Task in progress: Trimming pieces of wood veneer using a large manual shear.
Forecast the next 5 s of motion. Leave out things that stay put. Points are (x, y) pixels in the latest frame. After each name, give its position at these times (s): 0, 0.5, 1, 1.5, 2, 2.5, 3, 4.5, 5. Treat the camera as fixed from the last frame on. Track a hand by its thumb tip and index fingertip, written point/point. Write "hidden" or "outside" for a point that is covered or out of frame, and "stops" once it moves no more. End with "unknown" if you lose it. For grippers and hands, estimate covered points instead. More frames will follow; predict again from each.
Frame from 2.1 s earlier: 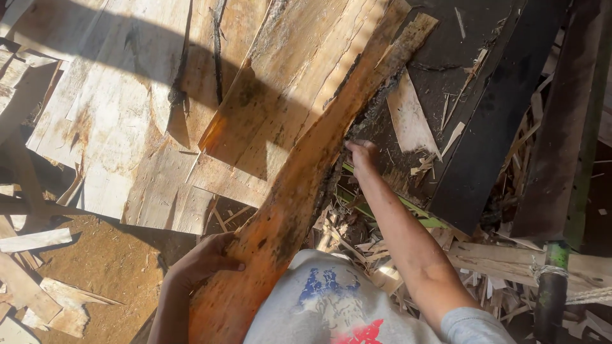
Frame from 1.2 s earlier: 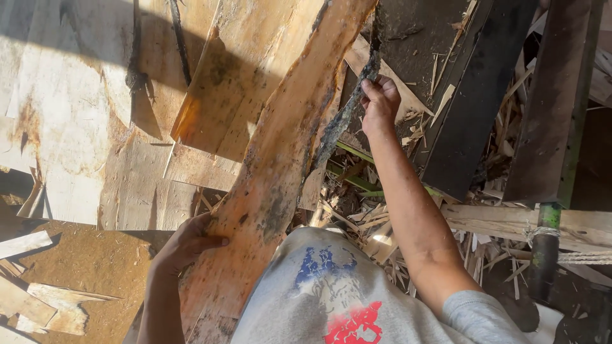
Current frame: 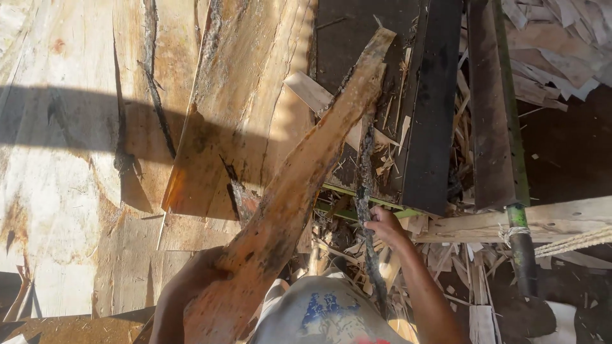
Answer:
long orange-brown veneer strip: (296, 186) (329, 215) (355, 234) (341, 141) (338, 138) (330, 122) (307, 121) (370, 121) (373, 121)
long dark bark strip: (365, 210) (426, 281) hidden hidden hidden hidden hidden hidden hidden
small dark bark fragment: hidden hidden hidden (419, 174) (419, 174) (419, 174) (419, 174) (404, 160) (403, 164)
green shear blade arm with black handle: (501, 124) (501, 124) (501, 124) (506, 145) (492, 139) (505, 137) (459, 135) (483, 129) (483, 129)
left hand: (231, 274)/(234, 256) (234, 277)/(241, 261) (315, 244)/(307, 233) (306, 124)/(297, 114) (316, 146)/(316, 153) (317, 127)/(312, 128) (310, 128)/(302, 128) (322, 175)/(296, 145) (314, 174)/(294, 151)
right hand: (364, 228)/(367, 217) (448, 259)/(447, 257) (479, 269)/(486, 265) (509, 249)/(513, 227) (492, 244)/(500, 226) (513, 243)/(521, 221) (447, 247)/(456, 236) (406, 178)/(417, 165) (414, 183)/(417, 181)

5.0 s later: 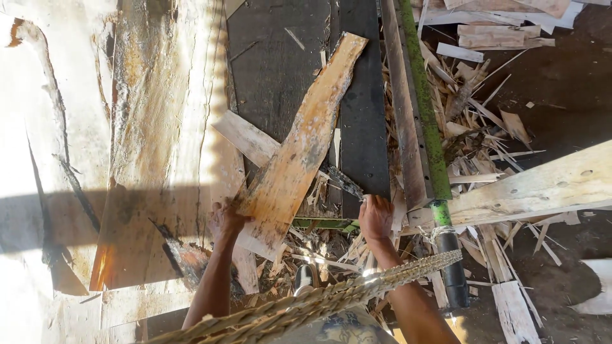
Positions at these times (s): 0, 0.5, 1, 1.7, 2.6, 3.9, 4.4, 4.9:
long orange-brown veneer strip: (306, 143) (302, 163) (311, 163) (367, 139) (379, 126) (361, 116) (360, 126) (364, 101)
small dark bark fragment: (346, 183) (345, 182) (373, 222) hidden hidden hidden hidden hidden
green shear blade arm with black handle: (423, 119) (423, 119) (423, 119) (432, 111) (428, 109) (408, 109) (417, 107) (418, 107)
left hand: (255, 220)/(229, 200) (256, 231)/(257, 221) (283, 238)/(279, 239) (350, 221)/(347, 220) (364, 191)/(357, 185) (348, 189)/(347, 180) (382, 209)/(356, 182) (356, 184)/(357, 179)
right hand: (363, 201)/(366, 198) (350, 195)/(358, 183) (407, 262)/(404, 259) (478, 263)/(459, 239) (450, 261)/(462, 237) (426, 261)/(436, 244) (434, 260)/(446, 243) (434, 259)/(446, 240)

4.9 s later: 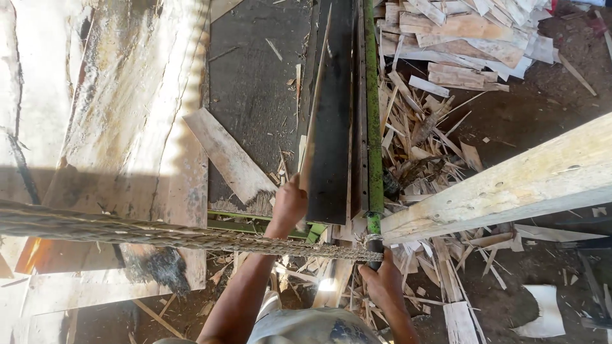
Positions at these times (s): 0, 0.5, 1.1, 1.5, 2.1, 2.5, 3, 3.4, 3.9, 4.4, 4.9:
long orange-brown veneer strip: (315, 110) (324, 138) (335, 133) (333, 127) (326, 120) (320, 130) (321, 136) (320, 132) (321, 137) (333, 124) (335, 124)
left hand: (299, 187)/(303, 183) (307, 209)/(298, 181) (323, 204)/(312, 177) (323, 200)/(311, 173) (311, 198)/(302, 173) (308, 201)/(307, 197) (303, 214)/(304, 207) (332, 222)/(316, 197) (309, 228)/(301, 203) (323, 210)/(316, 185) (325, 206)/(317, 181)
right hand: (361, 266)/(377, 250) (364, 265)/(381, 246) (362, 266)/(380, 248) (379, 264)/(392, 241) (353, 265)/(365, 250) (357, 264)/(369, 253) (363, 260)/(376, 248) (364, 260)/(379, 246) (358, 262)/(374, 244) (363, 266)/(380, 245) (364, 265)/(381, 244)

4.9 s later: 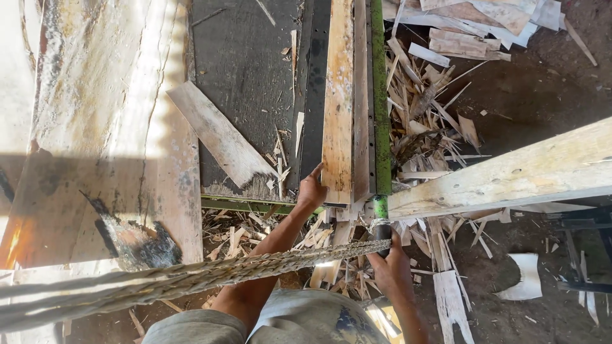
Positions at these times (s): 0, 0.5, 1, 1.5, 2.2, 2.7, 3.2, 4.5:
long orange-brown veneer strip: (338, 100) (341, 97) (341, 106) (346, 101) (337, 125) (324, 136) (144, 154) hidden
green shear blade arm with black handle: (376, 110) (379, 108) (377, 120) (371, 116) (376, 126) (376, 121) (371, 114) (371, 114)
left hand: (327, 188)/(320, 162) (327, 187)/(321, 160) (326, 186)/(321, 160) (325, 186)/(324, 157) (321, 207)/(322, 204) (309, 222)/(310, 221) (218, 262)/(219, 249) (152, 268)/(163, 252)
right hand: (370, 250)/(386, 228) (371, 250)/(388, 231) (370, 249)/(386, 229) (358, 245)/(373, 232) (364, 247)/(379, 233) (381, 248)/(376, 238) (287, 279)/(281, 269) (238, 183)/(244, 190)

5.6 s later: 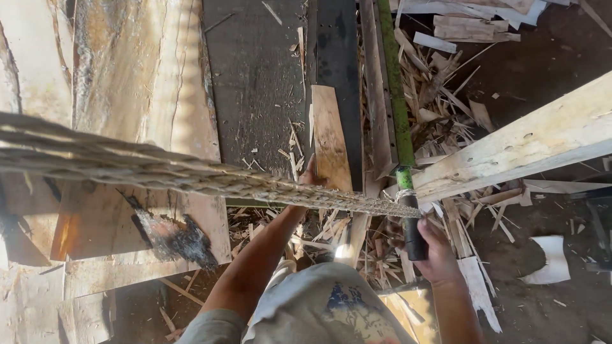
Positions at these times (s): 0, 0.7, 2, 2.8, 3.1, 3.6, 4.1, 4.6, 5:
short pale veneer piece: (330, 139) (350, 113) (326, 108) (332, 118) (337, 123) (342, 117) (343, 115) (303, 112) (301, 115)
green shear blade arm with black handle: (392, 96) (386, 100) (385, 90) (383, 83) (376, 82) (382, 85) (376, 89) (385, 84) (386, 90)
left hand: (325, 184)/(313, 164) (341, 144)/(332, 118) (341, 148)/(319, 128) (322, 146)/(320, 134) (330, 152)/(318, 124) (330, 144)/(323, 117) (335, 144)/(324, 121) (309, 129)/(300, 131) (305, 136)/(300, 132)
right hand: (421, 222)/(404, 211) (392, 221)/(404, 200) (386, 218)/(398, 201) (385, 218)/(397, 204) (382, 221)/(394, 204) (388, 219)/(404, 198) (381, 228)/(392, 208) (388, 221)/(397, 204) (386, 218)/(398, 207)

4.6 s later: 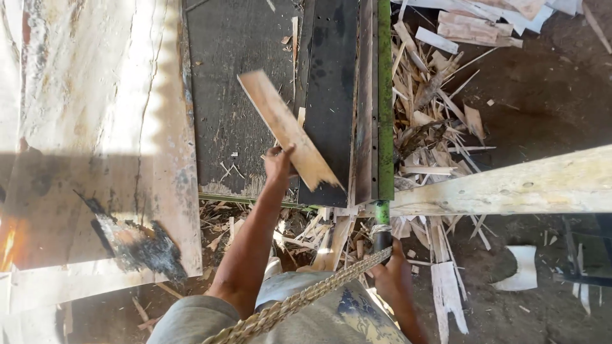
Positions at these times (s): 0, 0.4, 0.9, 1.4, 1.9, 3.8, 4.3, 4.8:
short pale veneer piece: (289, 131) (287, 135) (302, 175) (268, 191) (278, 147) (290, 240) (154, 245) outside
green shear blade arm with black handle: (380, 115) (379, 123) (383, 122) (383, 122) (383, 122) (356, 105) hidden hidden
left hand: (295, 147)/(285, 147) (290, 155)/(285, 149) (304, 202)/(304, 192) (255, 184)/(255, 183) (279, 150)/(274, 147) (286, 241)/(285, 234) (197, 279)/(194, 261) outside
right hand: (369, 260)/(381, 241) (367, 259)/(381, 245) (334, 230)/(327, 225) (371, 235)/(366, 234) (406, 242)/(401, 222) (359, 256)/(364, 242) unknown

